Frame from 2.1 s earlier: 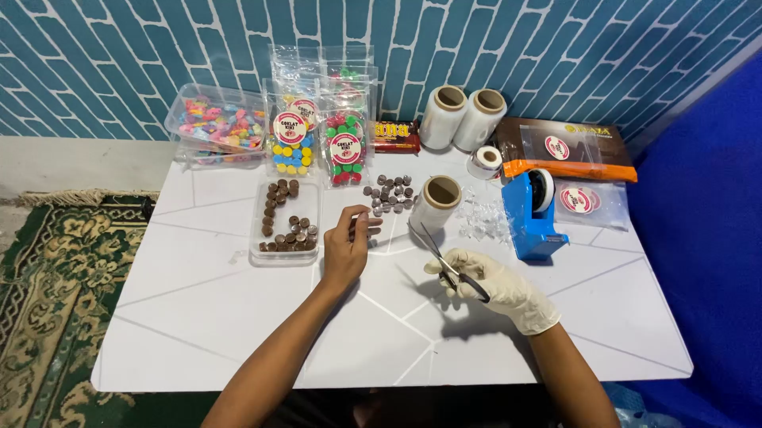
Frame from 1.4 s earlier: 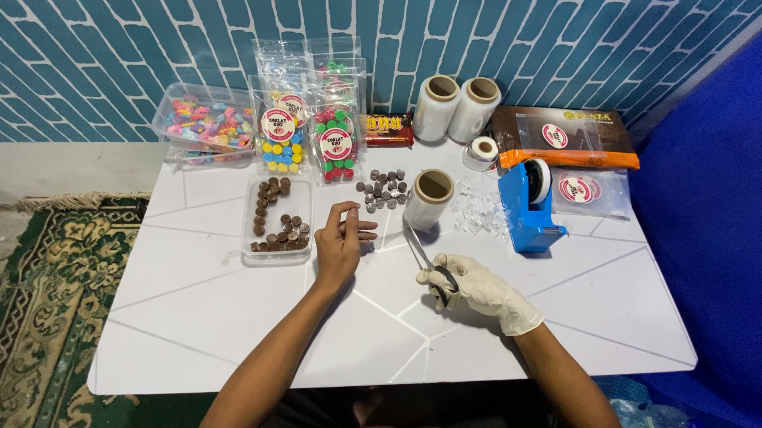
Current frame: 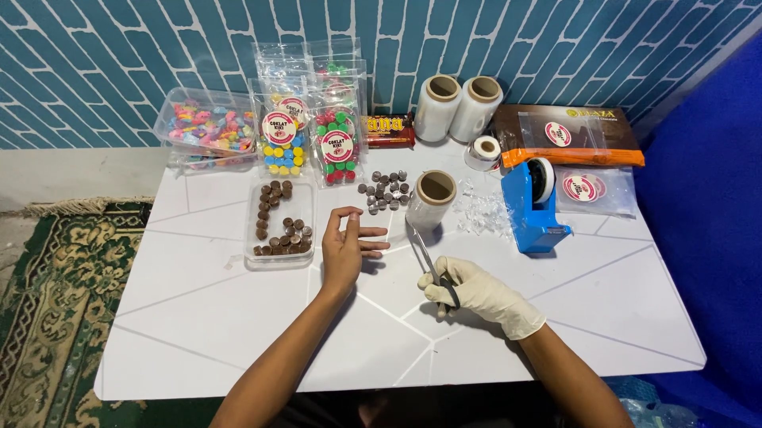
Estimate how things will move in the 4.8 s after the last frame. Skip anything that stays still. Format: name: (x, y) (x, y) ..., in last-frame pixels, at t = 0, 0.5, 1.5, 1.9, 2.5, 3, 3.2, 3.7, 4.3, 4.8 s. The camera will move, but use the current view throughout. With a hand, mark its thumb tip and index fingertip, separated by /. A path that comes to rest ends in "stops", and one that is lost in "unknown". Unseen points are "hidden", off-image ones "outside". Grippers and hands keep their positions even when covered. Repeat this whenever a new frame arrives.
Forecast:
black-handled scissors: (435, 275) (433, 271) (434, 271) (433, 271) (430, 269) (431, 269) (428, 269) (428, 264) (422, 252) (439, 264)
right hand: (430, 289)/(440, 288) (426, 277)/(429, 287) (422, 277)/(423, 285) (421, 284)/(434, 286) (416, 276)/(418, 283) (420, 277)/(422, 283) (415, 277)/(418, 283) (413, 270)/(424, 276) (407, 258)/(420, 262) (431, 290)/(445, 265)

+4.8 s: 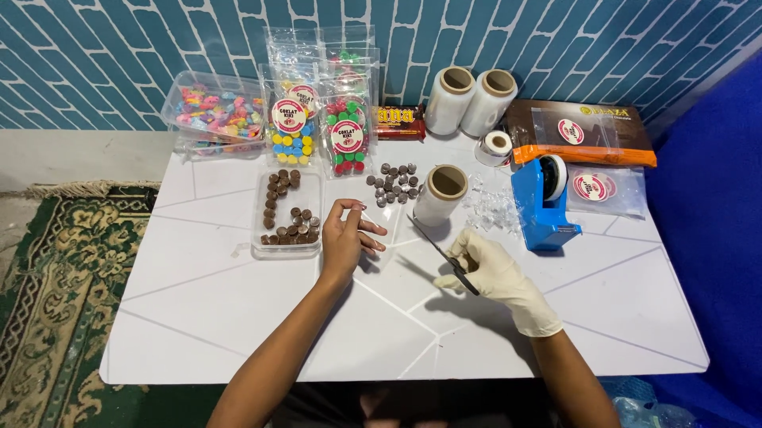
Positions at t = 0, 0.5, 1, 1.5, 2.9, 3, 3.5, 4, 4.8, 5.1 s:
black-handled scissors: (449, 259) (440, 270) (428, 267) (445, 277) stops
piece of clear plastic wrap: (383, 234) (382, 234) (386, 232) (390, 233) (421, 245) (423, 246) (423, 248) (411, 242) stops
left hand: (358, 205)/(364, 208) (360, 206)/(368, 209) (368, 212)/(378, 215) (365, 210)/(374, 213) (401, 233)/(409, 231) (404, 237)/(416, 241) (404, 241)/(411, 249) (398, 230)/(403, 237) (392, 227)/(396, 234) (407, 241)/(405, 241)
right hand: (439, 284)/(454, 260) (437, 296)/(457, 273) (443, 287)/(437, 272) (420, 241)/(404, 239) (442, 243)/(446, 258) (440, 248)/(448, 263) (442, 246)/(449, 259) (457, 238)/(431, 243) (438, 235)/(432, 240) (469, 244)/(427, 225)

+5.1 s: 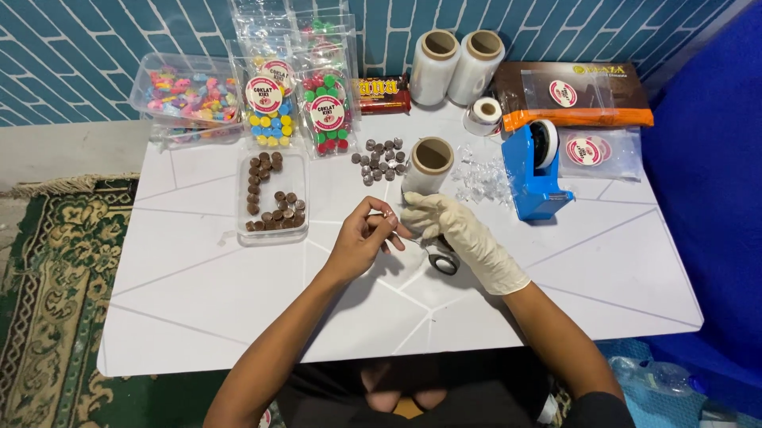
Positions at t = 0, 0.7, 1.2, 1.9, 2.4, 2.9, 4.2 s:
small round chocolate: hidden hidden hidden (280, 196) (355, 200) (397, 215) (412, 226)
left hand: (392, 219)/(390, 219) (361, 197)/(352, 192) (291, 189)/(294, 173) (281, 203)/(281, 188) (350, 203)/(355, 186) (395, 225)/(397, 206) (408, 236)/(410, 222)
right hand: (453, 219)/(413, 202) (426, 208)/(408, 211) (428, 209)/(412, 212) (424, 215)/(408, 218) (426, 219)/(409, 221) (425, 213)/(405, 213) (422, 214)/(404, 214)

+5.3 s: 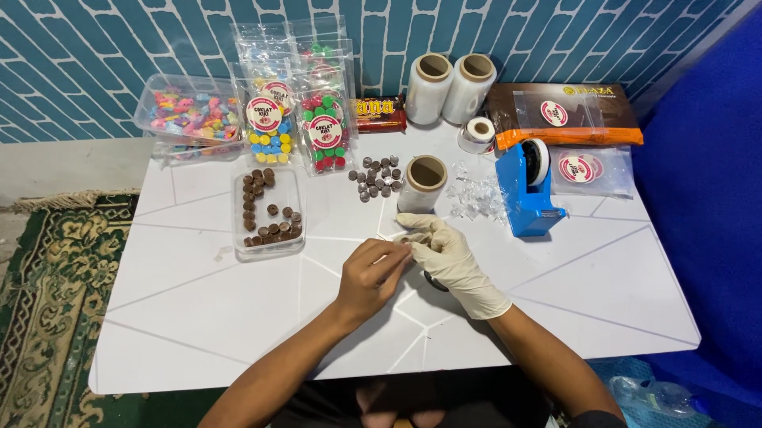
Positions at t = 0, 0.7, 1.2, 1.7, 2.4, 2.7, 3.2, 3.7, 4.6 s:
small round chocolate: (407, 243) (405, 237) (405, 238) (404, 226) (401, 236) (399, 239) (406, 227) (402, 238) (406, 229)
left hand: (404, 258)/(409, 245) (406, 254)/(400, 232) (396, 250)/(399, 239) (406, 259)/(397, 229) (395, 246)/(395, 235) (395, 253)/(397, 242) (417, 265)/(399, 229) (394, 249)/(399, 236) (415, 266)/(395, 231)

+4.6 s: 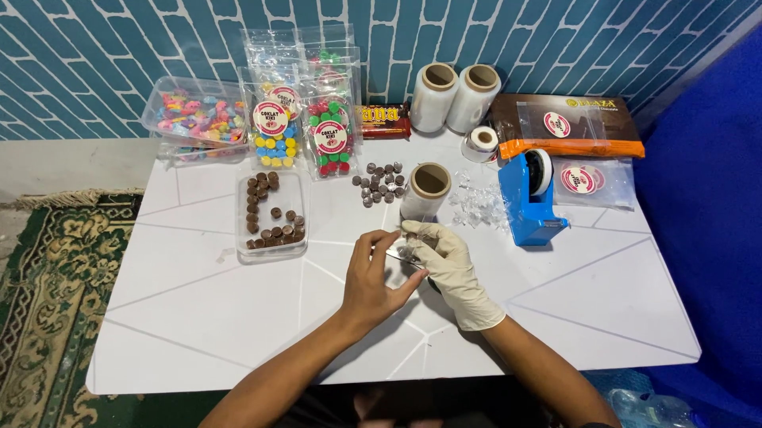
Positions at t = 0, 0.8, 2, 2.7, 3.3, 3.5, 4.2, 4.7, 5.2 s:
small round chocolate: (410, 235) (402, 244) (395, 241) (400, 240) (409, 246) (408, 249) (405, 250) (400, 250) hidden
left hand: (419, 272)/(399, 236) (402, 259)/(398, 241) (384, 243)/(388, 242) (387, 243)/(390, 242) (390, 248)/(384, 218) (393, 253)/(401, 232) (393, 252)/(396, 253) (393, 250)/(393, 259) (398, 258)/(396, 254)
right hand: (414, 243)/(410, 228) (410, 249)/(403, 235) (415, 241)/(407, 229) (420, 245)/(423, 209) (410, 258)/(415, 215) (410, 259)/(415, 220) (406, 261)/(411, 219) (409, 267)/(418, 221) (410, 256)/(401, 242)

